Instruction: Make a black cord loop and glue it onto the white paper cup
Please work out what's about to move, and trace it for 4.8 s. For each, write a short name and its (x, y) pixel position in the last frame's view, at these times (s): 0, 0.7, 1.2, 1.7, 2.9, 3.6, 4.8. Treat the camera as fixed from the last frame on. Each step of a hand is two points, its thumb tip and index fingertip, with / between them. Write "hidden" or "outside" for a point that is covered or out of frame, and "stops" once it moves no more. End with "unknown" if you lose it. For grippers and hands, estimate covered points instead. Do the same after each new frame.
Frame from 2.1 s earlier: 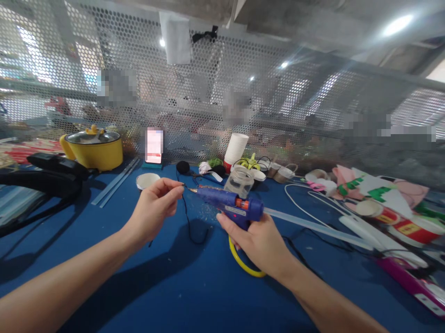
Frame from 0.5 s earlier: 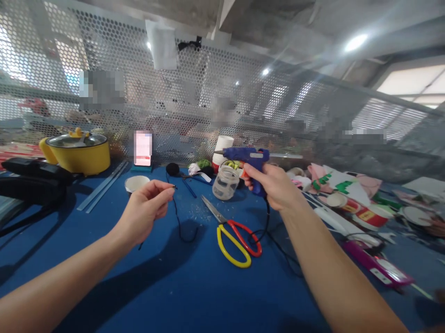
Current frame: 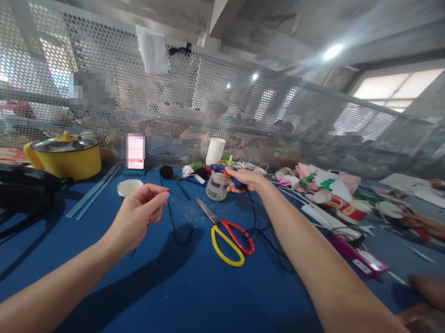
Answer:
short black cord piece: (168, 191) (173, 199) (175, 203) (176, 204) (178, 204) (177, 205) (176, 209)
left hand: (172, 193)/(167, 193) (178, 199)/(173, 203) (180, 203)/(173, 207) (181, 203)/(176, 207) (181, 202)/(177, 208) (180, 206)/(174, 212) (182, 208)/(172, 210)
right hand: (223, 167)/(227, 181) (189, 188)/(175, 199) (188, 190)/(174, 200) (187, 193)/(172, 202) (190, 191)/(176, 201) (190, 191)/(176, 204) (178, 208)/(176, 208)

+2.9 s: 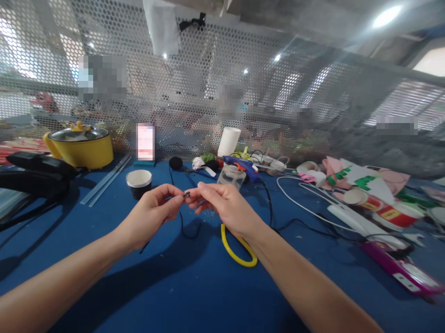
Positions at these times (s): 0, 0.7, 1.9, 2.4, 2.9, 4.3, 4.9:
short black cord piece: (184, 196) (183, 197) (182, 202) (183, 198) (179, 195) (178, 195) (176, 192)
left hand: (187, 195)/(183, 200) (187, 199)/(180, 205) (189, 201)/(178, 203) (187, 200)/(181, 208) (178, 198)/(176, 205) (173, 194)/(178, 200) (172, 192)/(175, 199)
right hand: (197, 183)/(182, 194) (197, 183)/(182, 197) (183, 201)/(182, 200) (186, 196)/(183, 194) (183, 197)/(180, 191) (185, 197)/(179, 193) (194, 183)/(181, 189)

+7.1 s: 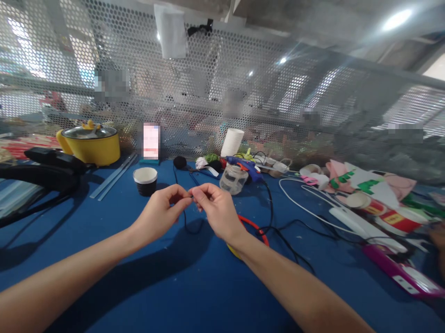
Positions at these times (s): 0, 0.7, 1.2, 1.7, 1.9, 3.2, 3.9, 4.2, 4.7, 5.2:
short black cord piece: (191, 197) (189, 194) (188, 192) (184, 189) (183, 187) (194, 199) (194, 205) (195, 202) (172, 227) (173, 227)
left hand: (193, 198)/(189, 204) (192, 195)/(187, 200) (190, 194)/(186, 199) (189, 190)/(183, 196) (187, 188)/(181, 194) (197, 199)/(190, 207) (197, 205)/(190, 212) (200, 203)/(192, 210) stops
right hand: (192, 189)/(191, 194) (204, 177)/(207, 196) (196, 189)/(202, 201) (200, 185)/(206, 194) (199, 190)/(197, 191) (282, 161)/(260, 177) (197, 192)/(208, 208) (199, 188)/(195, 197) (192, 192)/(204, 203) (194, 194)/(206, 211)

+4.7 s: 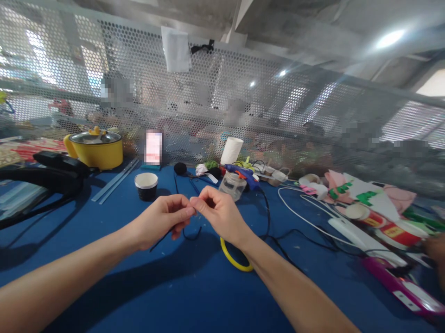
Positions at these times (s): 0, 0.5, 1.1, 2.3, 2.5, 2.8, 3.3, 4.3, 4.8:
short black cord piece: (170, 231) (172, 232) (194, 212) (184, 211) (186, 209) (186, 206) (187, 201) (187, 200) (184, 188)
left hand: (199, 210)/(190, 217) (199, 211)/(192, 219) (197, 214)/(191, 223) (184, 215)/(184, 223) (180, 211)/(183, 214) (178, 211)/(180, 215) (175, 202)/(173, 208) (187, 202)/(182, 210) (179, 182)/(181, 187)
right hand: (190, 198)/(202, 209) (193, 200)/(204, 217) (194, 197)/(204, 217) (193, 206)/(188, 203) (192, 208)/(193, 210) (192, 208)/(192, 211) (196, 203)/(198, 206) (196, 198)/(193, 201) (195, 195)/(192, 191)

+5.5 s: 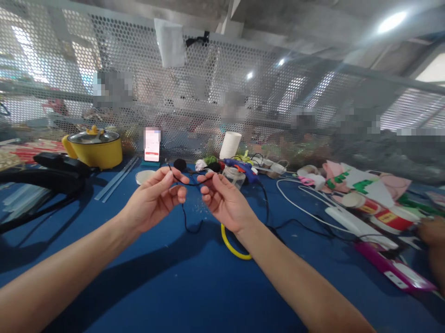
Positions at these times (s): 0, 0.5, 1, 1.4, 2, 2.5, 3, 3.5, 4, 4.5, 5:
short black cord piece: (191, 185) (194, 189) (194, 207) (192, 207) (191, 202) (190, 195) (190, 205) (194, 190) (192, 198) (191, 190) (191, 194)
left hand: (175, 174)/(179, 175) (178, 174)/(179, 180) (180, 185)/(178, 196) (180, 188)/(178, 198) (179, 184)/(177, 195) (180, 183)/(178, 187) (180, 189)/(178, 190) (182, 183)/(178, 186) (187, 192)/(184, 193) (183, 194)/(183, 191) (183, 196)/(194, 198)
right hand: (211, 173)/(209, 176) (218, 167)/(215, 175) (217, 181)/(215, 195) (209, 183)/(211, 197) (208, 179)/(210, 190) (209, 176)/(208, 185) (203, 182)/(204, 194) (207, 176)/(196, 180) (205, 183)/(201, 189) (198, 191)/(192, 200) (195, 192)/(194, 204)

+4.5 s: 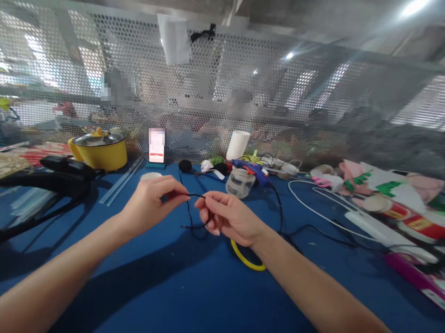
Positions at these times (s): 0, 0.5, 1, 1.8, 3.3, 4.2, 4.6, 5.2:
short black cord piece: (197, 196) (198, 200) (208, 208) (199, 194) (198, 203) (191, 186) (196, 202) (192, 204)
left hand: (189, 200)/(189, 196) (189, 201)/(201, 204) (196, 208)/(189, 218) (186, 206)/(195, 204) (190, 206)/(194, 213) (180, 195)/(188, 200) (190, 201)/(192, 212) (180, 182)/(184, 184)
right hand: (206, 197)/(199, 207) (202, 199)/(201, 211) (205, 191)/(199, 212) (214, 195)/(210, 204) (207, 204)/(204, 212) (208, 191)/(208, 201) (203, 199)/(203, 209) (218, 179)/(205, 182)

